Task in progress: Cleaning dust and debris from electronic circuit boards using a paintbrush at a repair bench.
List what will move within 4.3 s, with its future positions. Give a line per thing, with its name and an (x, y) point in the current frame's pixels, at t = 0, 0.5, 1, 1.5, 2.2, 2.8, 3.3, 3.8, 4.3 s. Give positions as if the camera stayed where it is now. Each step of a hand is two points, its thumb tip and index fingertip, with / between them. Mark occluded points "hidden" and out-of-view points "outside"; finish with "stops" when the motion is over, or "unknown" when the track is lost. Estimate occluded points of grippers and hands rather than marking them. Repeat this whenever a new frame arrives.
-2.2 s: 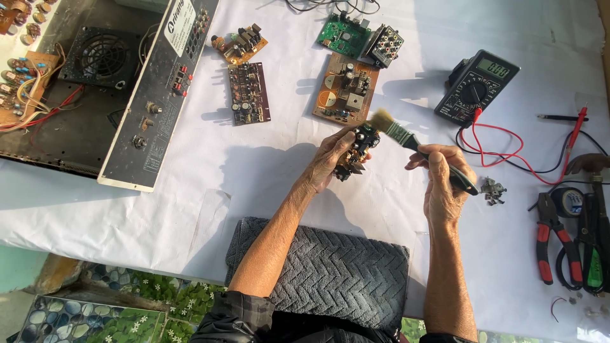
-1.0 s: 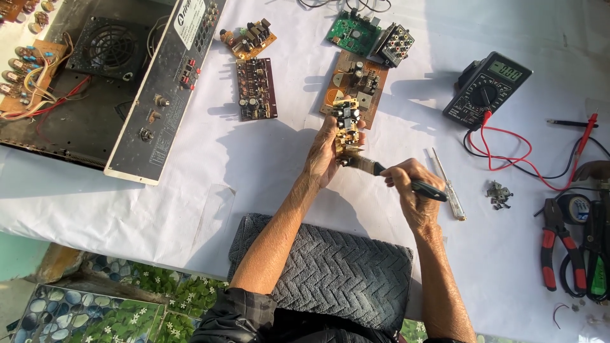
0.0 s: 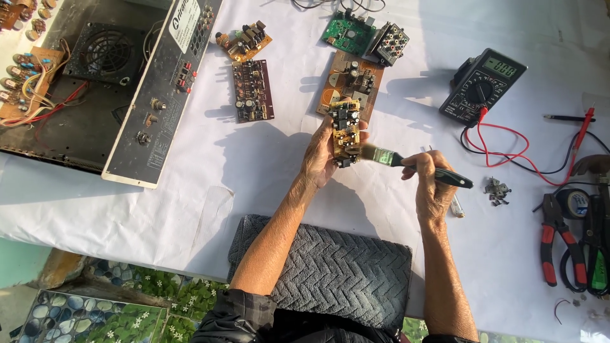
small yellow circuit board with black jacks: (346, 132) (352, 138) (354, 139) (353, 139) (359, 145) stops
paintbrush with dark green handle: (416, 165) (422, 163) (419, 167) (431, 165) (410, 172) (433, 167) (413, 170) (410, 172) (403, 174)
left hand: (327, 118)/(347, 109) (335, 119)/(359, 115) (339, 119)/(363, 119) (338, 119)/(360, 117) (354, 133)/(361, 116) stops
right hand: (424, 156)/(405, 163) (436, 154)/(413, 161) (433, 155)/(411, 164) (450, 154)/(424, 162) (421, 165)/(403, 174) (453, 160)/(427, 166) (427, 162)/(407, 172) (419, 164)/(402, 172) (410, 168)/(398, 178)

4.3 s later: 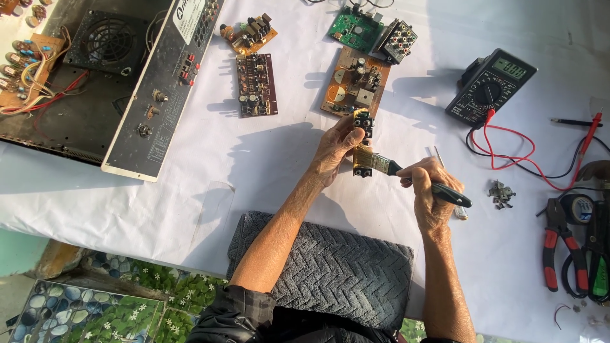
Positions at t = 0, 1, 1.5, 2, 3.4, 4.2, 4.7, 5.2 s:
small yellow circuit board with black jacks: (363, 143) (364, 145) (360, 142) (371, 143) (363, 138) (360, 127) stops
paintbrush with dark green handle: (409, 174) (415, 170) (438, 167) (427, 149) (419, 147) (408, 152) (444, 161) (424, 158)
left hand: (361, 131)/(363, 114) (362, 131)/(364, 116) (359, 131)/(359, 109) (385, 149)/(379, 111) (374, 144)/(370, 120) (352, 108)/(368, 102) (343, 106)/(370, 108) (342, 108)/(369, 112)
right hand: (416, 168)/(404, 178) (431, 161)/(409, 172) (462, 156)/(435, 166) (423, 148)/(421, 146) (412, 149)/(412, 142) (399, 156)/(400, 146) (460, 152)/(435, 156) (438, 152)/(415, 155)

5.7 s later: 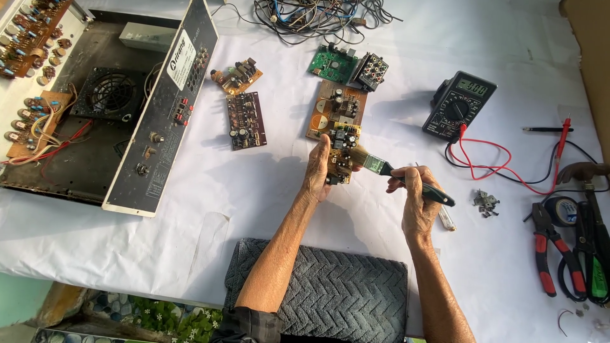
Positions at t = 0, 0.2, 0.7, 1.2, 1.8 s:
paintbrush with dark green handle: (401, 175) (407, 175) (380, 188) (385, 186) (415, 168)
right hand: (411, 168)/(393, 175) (414, 169)/(400, 174) (374, 199)/(372, 196) (375, 190)/(370, 188) (411, 168)/(408, 167)

